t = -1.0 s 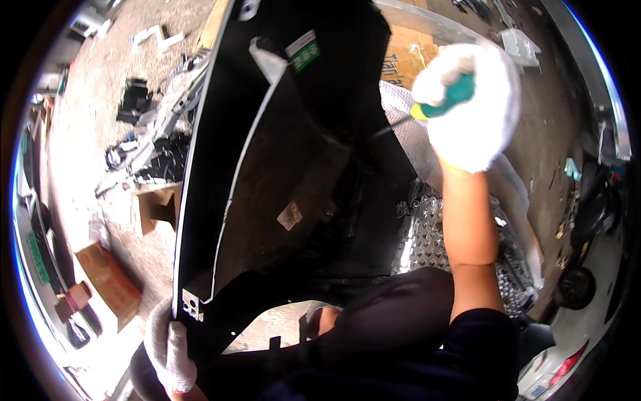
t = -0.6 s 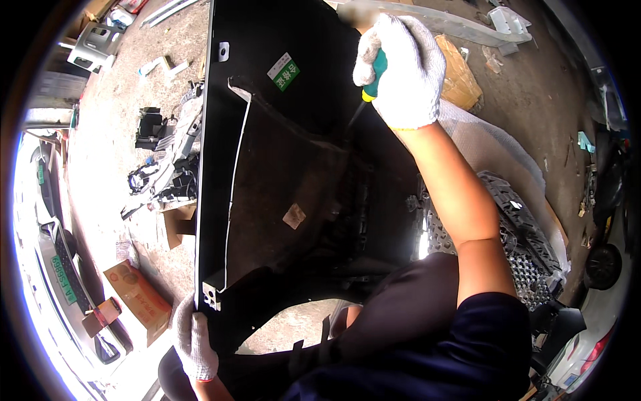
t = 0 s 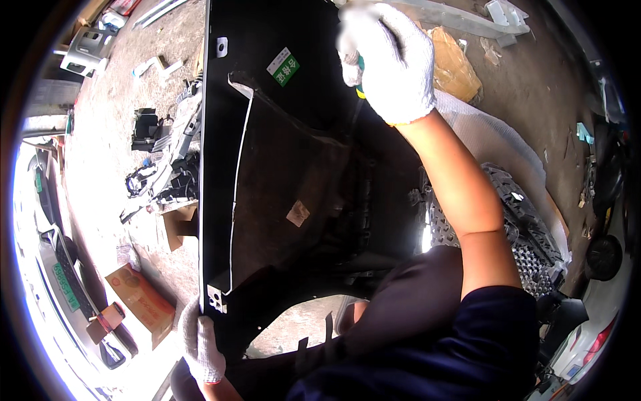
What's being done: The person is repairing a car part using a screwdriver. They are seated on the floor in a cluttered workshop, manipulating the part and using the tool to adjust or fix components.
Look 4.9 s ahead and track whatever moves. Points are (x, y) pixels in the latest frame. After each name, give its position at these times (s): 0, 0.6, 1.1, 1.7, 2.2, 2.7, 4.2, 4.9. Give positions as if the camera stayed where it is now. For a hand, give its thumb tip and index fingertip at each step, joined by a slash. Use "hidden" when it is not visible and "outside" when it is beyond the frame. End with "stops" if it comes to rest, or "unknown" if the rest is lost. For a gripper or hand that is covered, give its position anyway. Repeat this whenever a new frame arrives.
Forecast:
black car fender panel: (287, 175) (282, 177) (276, 177) (287, 172) (290, 170) (279, 181) (275, 191) (278, 197)
green and yellow screwdriver: (361, 92) (359, 90) (365, 81) (374, 39) (447, 171) hidden (195, 208) hidden
left hand: (201, 318)/(198, 299) (195, 316)/(195, 297) (194, 317)/(195, 298) (211, 151)/(224, 128) (221, 93)/(229, 69) (261, 115)/(286, 106) (248, 126)/(268, 94) (250, 121)/(265, 79)
right hand: (349, 15)/(346, 32) (349, 15)/(336, 9) outside (360, 21)/(368, 27) (514, 162)/(496, 162) unknown

